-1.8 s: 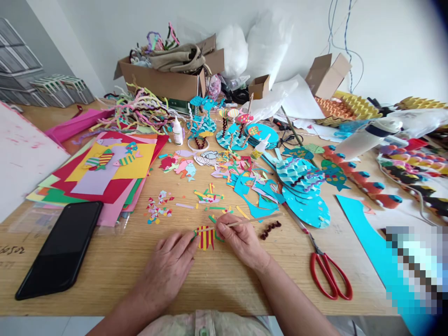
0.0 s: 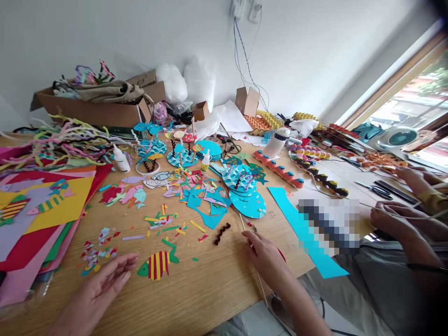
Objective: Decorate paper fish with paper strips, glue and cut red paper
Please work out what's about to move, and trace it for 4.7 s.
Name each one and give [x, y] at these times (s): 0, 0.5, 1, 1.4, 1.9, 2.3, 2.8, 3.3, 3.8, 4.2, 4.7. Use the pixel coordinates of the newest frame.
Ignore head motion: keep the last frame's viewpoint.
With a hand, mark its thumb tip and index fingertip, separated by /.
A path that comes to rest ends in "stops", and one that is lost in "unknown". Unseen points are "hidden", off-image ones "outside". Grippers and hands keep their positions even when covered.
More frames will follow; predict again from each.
thin wooden stick: [254, 259] [236, 252] stops
green paper fish with red and yellow stripes: [158, 265] [158, 265] [158, 265] [158, 265] [158, 264] [159, 264] [156, 265] [141, 270] [119, 280] outside outside
right hand: [250, 244]/[241, 235] [248, 241]/[239, 237] [182, 250]/[173, 252] [181, 246]/[172, 251] [179, 247]/[172, 252] [176, 254]/[168, 245] [173, 257]/[162, 248] [152, 259]/[151, 244] [142, 262]/[148, 250] [169, 244]/[168, 243] [169, 244]/[168, 246]

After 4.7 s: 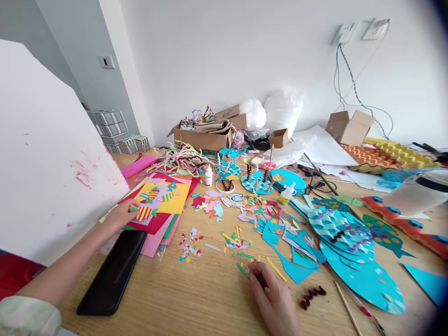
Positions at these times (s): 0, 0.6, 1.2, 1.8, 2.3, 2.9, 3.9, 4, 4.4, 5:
left hand: [142, 212]/[140, 207] [187, 251]/[184, 257] [242, 316]/[250, 333] [238, 302]/[250, 312] [222, 278]/[247, 285] [236, 279]/[248, 293] outside outside [259, 335]/[264, 335] [258, 328]/[261, 329]
right hand: [249, 273]/[246, 274] [269, 307]/[267, 319] outside unknown

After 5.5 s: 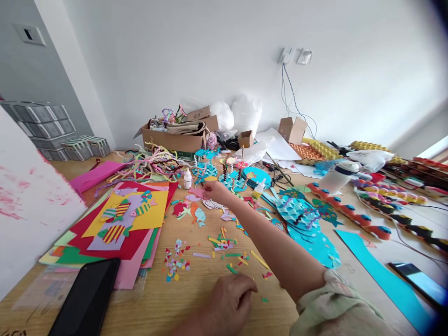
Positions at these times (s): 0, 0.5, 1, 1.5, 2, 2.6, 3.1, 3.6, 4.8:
lilac paper fish: [192, 197] [192, 197] [192, 197] [192, 197] [192, 197] [192, 197] [192, 197] hidden [235, 280]
pink paper fish: [198, 192] [197, 200] [189, 201] [191, 193] [199, 190] hidden hidden hidden hidden
left hand: [243, 294]/[257, 295] [243, 293]/[257, 297] [243, 298]/[258, 298] [243, 296]/[258, 295] [244, 296]/[258, 297] [245, 297]/[259, 298] [248, 297]/[259, 300] [248, 296]/[259, 299] [222, 272]/[222, 265]
right hand: [200, 195]/[201, 192] [198, 203]/[198, 200] [190, 204]/[191, 202] [193, 196]/[194, 193] [200, 194]/[201, 191] [194, 200]/[195, 197] [195, 197]/[196, 193] unknown

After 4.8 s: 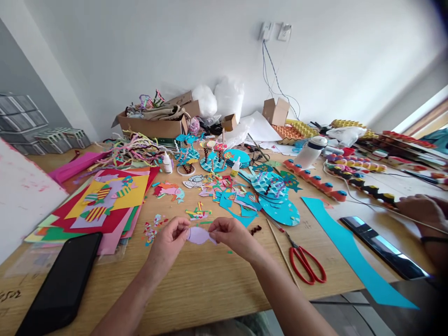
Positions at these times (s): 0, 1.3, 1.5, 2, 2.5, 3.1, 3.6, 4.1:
lilac paper fish: [199, 235] [200, 255] [200, 255] [199, 255] [199, 251] stops
left hand: [189, 231]/[190, 227] [188, 261]/[195, 265] [190, 264]/[195, 268] [183, 260]/[193, 260] [190, 258]/[196, 257] [181, 246]/[186, 249] [185, 239]/[190, 243] [199, 225]/[198, 225]
right hand: [210, 235]/[208, 235] [214, 259]/[208, 263] [213, 260]/[209, 265] [238, 229]/[234, 229] [215, 221]/[212, 221] [213, 219]/[209, 222] [213, 220]/[209, 223] [206, 229]/[205, 232]

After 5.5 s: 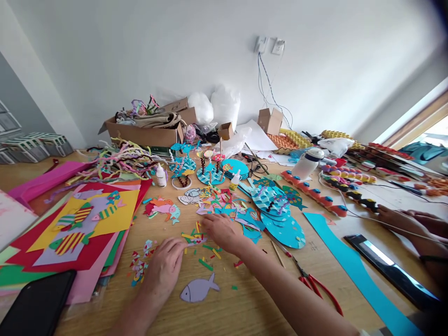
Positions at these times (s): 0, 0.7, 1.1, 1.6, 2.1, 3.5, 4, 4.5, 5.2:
left hand: [179, 247]/[190, 247] [183, 251]/[192, 251] [185, 252]/[194, 252] [187, 254]/[195, 254] [189, 273]/[202, 272] [229, 226]/[232, 218] [223, 213]/[223, 206] [221, 215]/[221, 209] [209, 220]/[219, 224]
right hand: [207, 228]/[204, 228] [236, 214]/[231, 215] [225, 225]/[227, 221] [279, 233]/[267, 228] [247, 241]/[240, 237] [252, 219]/[245, 219] [233, 228]/[235, 221] [247, 216]/[239, 211] [235, 222]/[236, 217]

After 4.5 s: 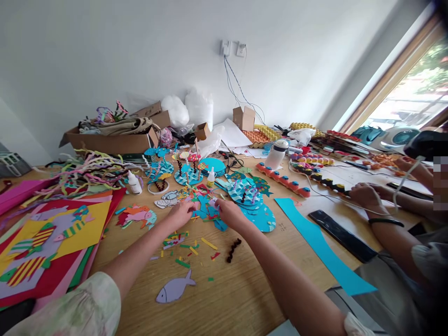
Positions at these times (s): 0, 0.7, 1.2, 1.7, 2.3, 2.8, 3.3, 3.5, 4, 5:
left hand: [198, 213]/[198, 208] [184, 220]/[195, 222] [182, 235]/[191, 239] [151, 230]/[163, 229] [7, 271]/[14, 257] outside unknown
right hand: [222, 210]/[216, 207] [212, 218]/[213, 213] [211, 214]/[211, 209] [220, 205]/[215, 206] [184, 227]/[178, 232] [98, 264]/[99, 257] outside outside outside [2, 325]/[41, 288]

